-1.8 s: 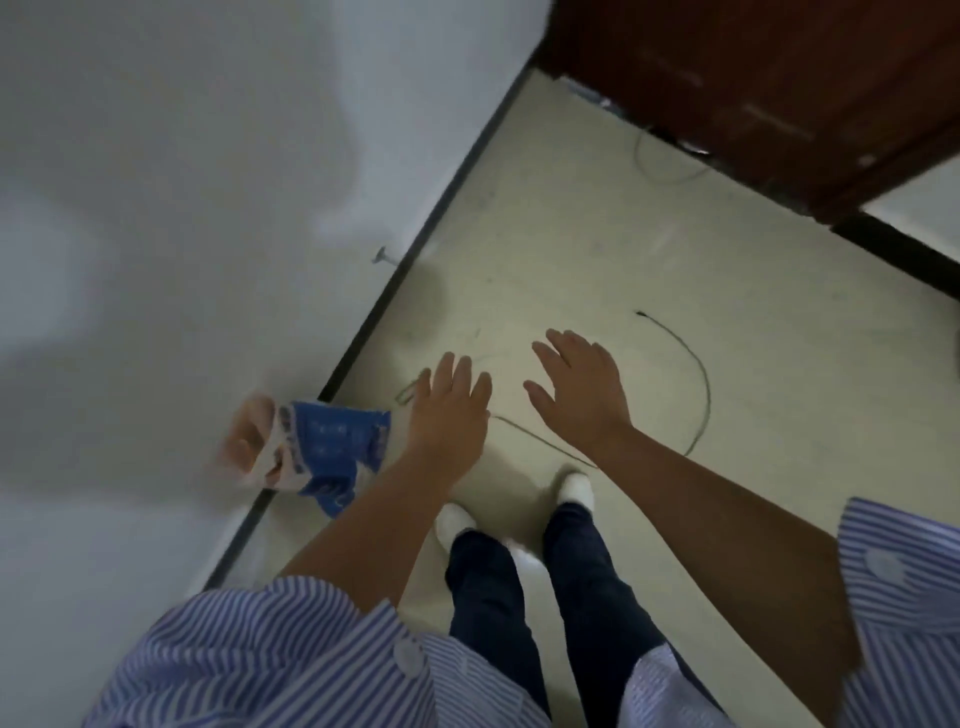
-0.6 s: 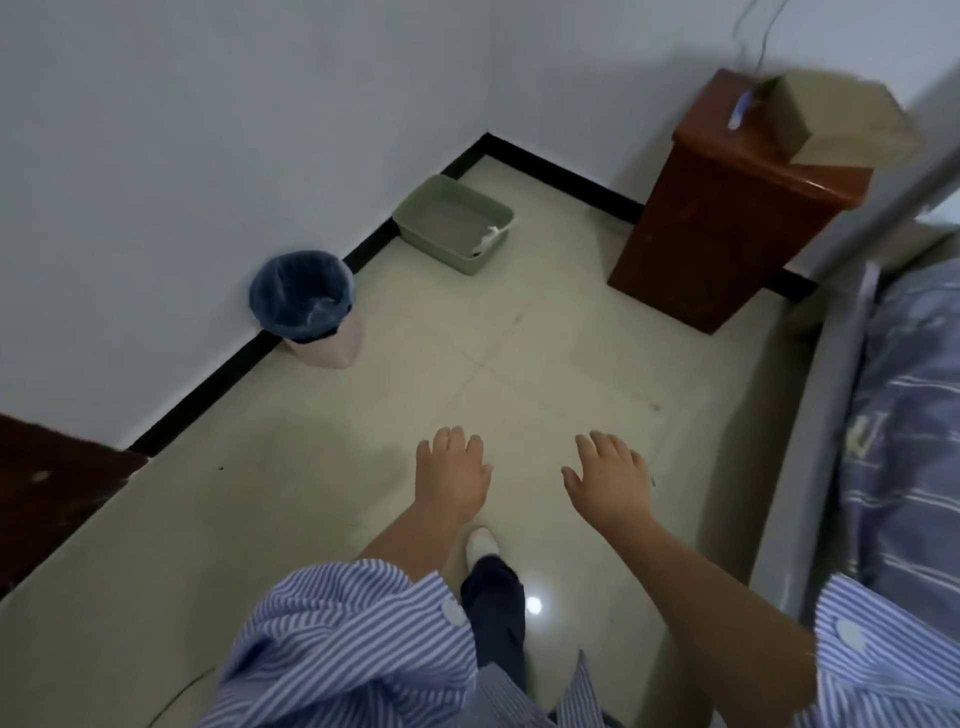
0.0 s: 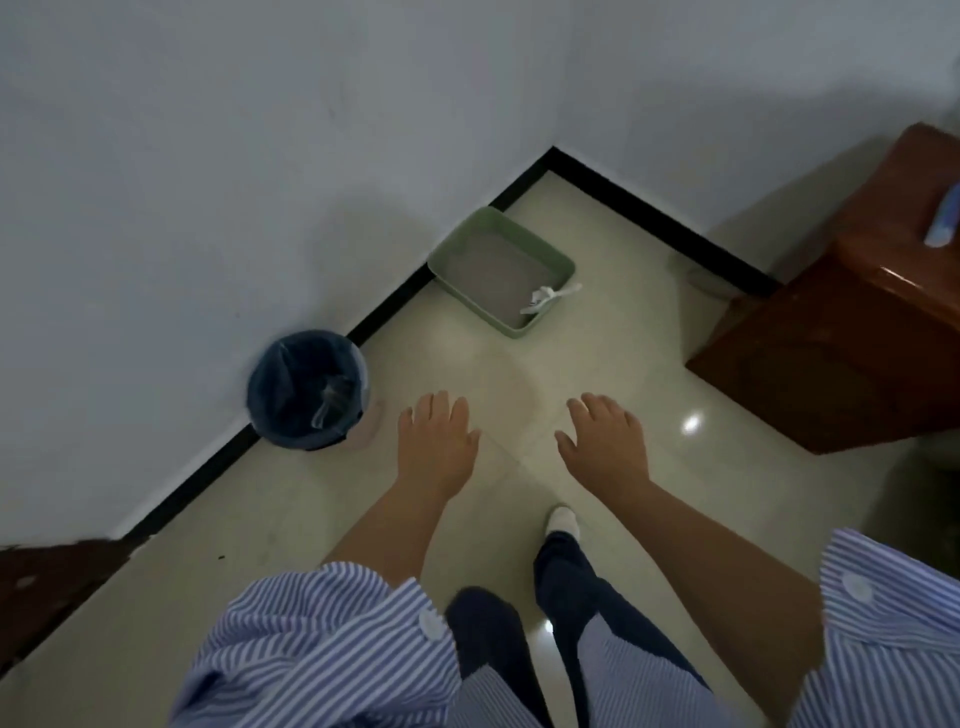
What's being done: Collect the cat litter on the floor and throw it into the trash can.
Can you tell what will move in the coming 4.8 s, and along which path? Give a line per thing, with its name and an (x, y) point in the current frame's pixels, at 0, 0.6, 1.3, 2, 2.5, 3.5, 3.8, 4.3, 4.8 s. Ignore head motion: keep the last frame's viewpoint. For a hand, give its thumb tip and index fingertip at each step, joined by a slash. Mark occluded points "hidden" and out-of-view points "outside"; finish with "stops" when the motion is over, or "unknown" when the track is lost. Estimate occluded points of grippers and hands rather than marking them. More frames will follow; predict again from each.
left hand: (475, 424)/(460, 391) (432, 341)/(421, 330) (466, 363)/(457, 352) (443, 377)/(430, 367) (469, 363)/(458, 349) (433, 368)/(419, 360) (433, 365)/(418, 354) (443, 366)/(425, 356) (436, 339)/(415, 332)
right hand: (559, 428)/(571, 393) (482, 333)/(490, 322) (495, 381)/(506, 386) (474, 353)/(479, 344) (508, 357)/(515, 352) (447, 322)/(450, 308) (442, 329)/(444, 315) (450, 337)/(448, 321) (456, 327)/(456, 318)

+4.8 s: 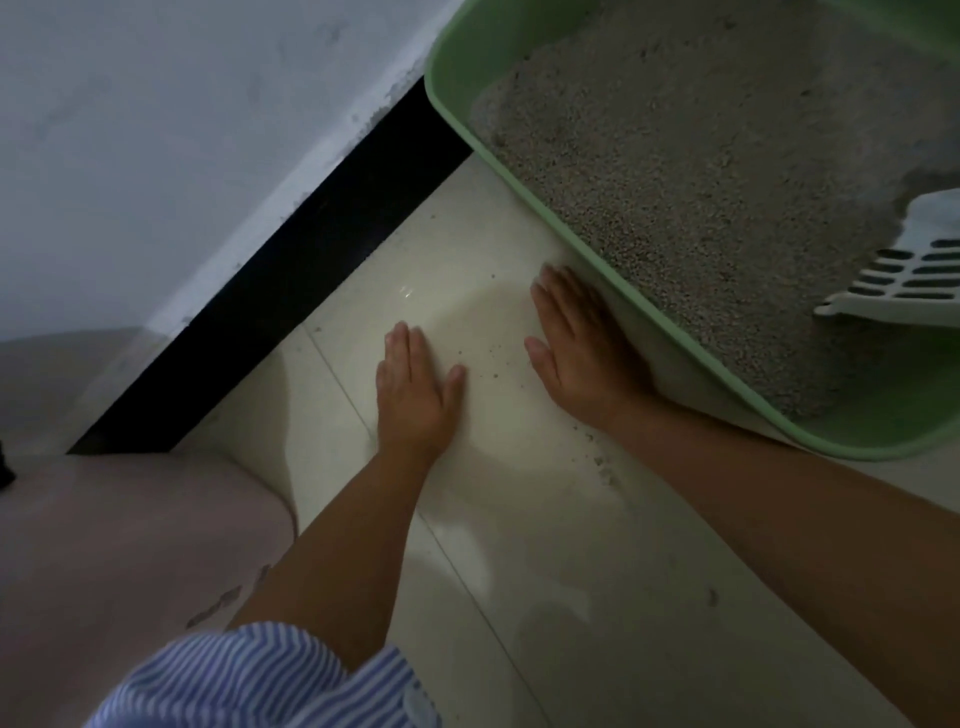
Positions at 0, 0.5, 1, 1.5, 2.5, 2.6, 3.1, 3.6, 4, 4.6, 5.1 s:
loose cat litter granules: (603, 467) (603, 467) (600, 461) (593, 488) (673, 563) (634, 511) (622, 517) (611, 523) (597, 509) (608, 514) (617, 518)
left hand: (459, 363)/(407, 325) (528, 327)/(510, 279) (571, 497)/(563, 442) (481, 439)/(429, 389) (640, 525)/(603, 476) (648, 558)/(606, 492) (522, 594)/(463, 530) (474, 610)/(417, 555) (523, 621)/(466, 541) (532, 612)/(467, 526) (599, 507)/(543, 436)
right hand: (523, 335)/(538, 290) (541, 313)/(550, 282) (535, 371)/(516, 334) (604, 467)/(598, 429) (686, 495)/(684, 468) (693, 514)/(673, 472) (564, 578)/(537, 497) (556, 598)/(575, 607) (612, 522)/(618, 500) (559, 534)/(544, 446) (703, 515)/(712, 456)

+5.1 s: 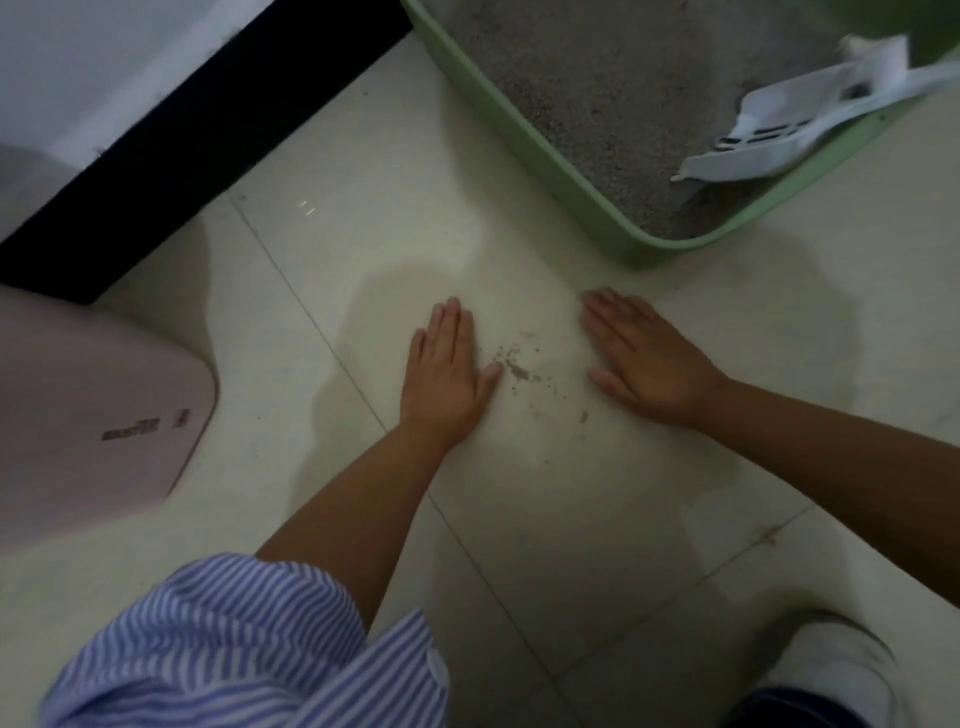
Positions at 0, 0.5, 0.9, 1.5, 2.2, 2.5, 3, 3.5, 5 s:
loose cat litter granules: (518, 368) (521, 375) (519, 371) (520, 374) (509, 380) (529, 379) (527, 376) (478, 422) (459, 460)
left hand: (502, 352)/(460, 302) (447, 393)/(422, 366) (428, 388)/(448, 393) (467, 442)/(433, 405) (414, 404)/(433, 401) (446, 411)/(468, 417) (426, 405)/(460, 418) (431, 419)/(482, 425) (434, 426)/(482, 430)
right hand: (581, 348)/(597, 322) (547, 400)/(550, 347) (543, 394)/(556, 403) (539, 400)/(549, 363) (523, 412)/(531, 409) (551, 413)/(558, 380) (595, 412)/(582, 410) (475, 410)/(489, 413) (607, 429)/(583, 426)

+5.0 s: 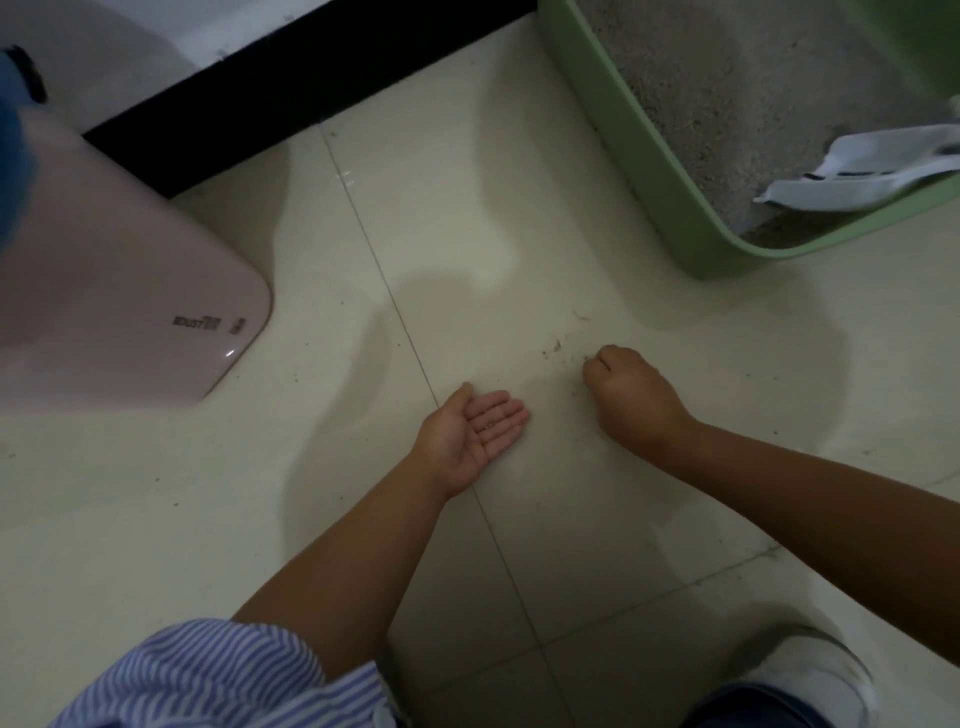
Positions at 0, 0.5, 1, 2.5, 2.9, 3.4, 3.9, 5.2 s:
loose cat litter granules: (489, 425) (495, 438) (500, 435) (483, 432) (485, 429) (483, 431) (498, 442) (500, 447)
left hand: (474, 386)/(516, 401) (485, 403)/(528, 421) (490, 397)/(524, 415) (476, 403)/(481, 411) (480, 396)/(502, 409) (475, 398)/(505, 412) (495, 408)/(520, 425) (498, 414)/(526, 430)
right hand: (639, 423)/(618, 414) (591, 385)/(607, 391) (620, 399)/(617, 396) (556, 386)/(574, 400) (605, 400)/(607, 392) (616, 403)/(606, 390) (623, 386)/(623, 371) (604, 401)/(618, 392)

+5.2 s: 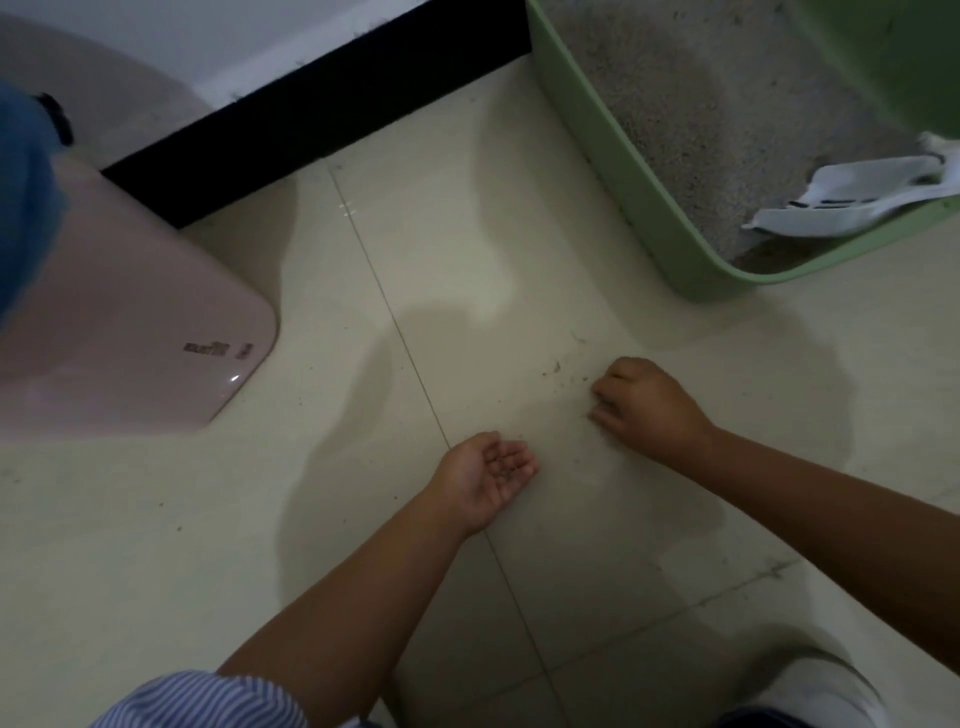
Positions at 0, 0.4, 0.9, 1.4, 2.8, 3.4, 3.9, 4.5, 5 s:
right hand: (604, 421)/(617, 412) (634, 435)/(634, 426) (643, 437)/(625, 417) (560, 380)/(570, 390) (622, 395)/(631, 389) (658, 453)/(637, 431) (561, 423)/(559, 421) (657, 451)/(647, 434) (643, 406)/(625, 395)

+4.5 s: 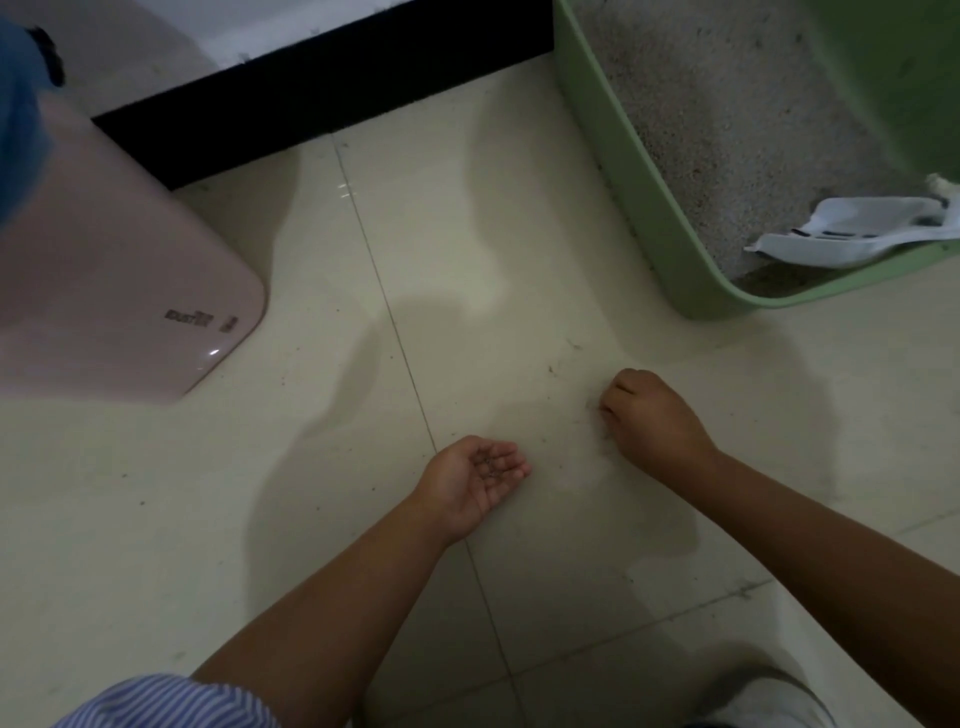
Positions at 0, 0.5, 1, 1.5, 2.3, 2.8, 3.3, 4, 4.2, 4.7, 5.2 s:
loose cat litter granules: (490, 470) (492, 472) (491, 475) (475, 477) (468, 478) (469, 477) (499, 471) (482, 472) (488, 473) (452, 447) outside
left hand: (496, 448)/(518, 454) (496, 448)/(518, 454) (496, 451)/(519, 458) (479, 452)/(500, 459) (472, 452)/(495, 458) (473, 452)/(496, 458) (501, 448)/(528, 455) (485, 448)/(510, 455) (487, 448)/(513, 455) (458, 413)/(477, 424) outside
right hand: (640, 463)/(632, 446) (630, 417)/(613, 405) (566, 442)/(566, 440) (548, 436)/(556, 444) (559, 436)/(571, 445) (571, 435)/(575, 447) (589, 405)/(588, 410) (632, 448)/(632, 435) (599, 420)/(612, 424) (550, 378)/(541, 379) outside

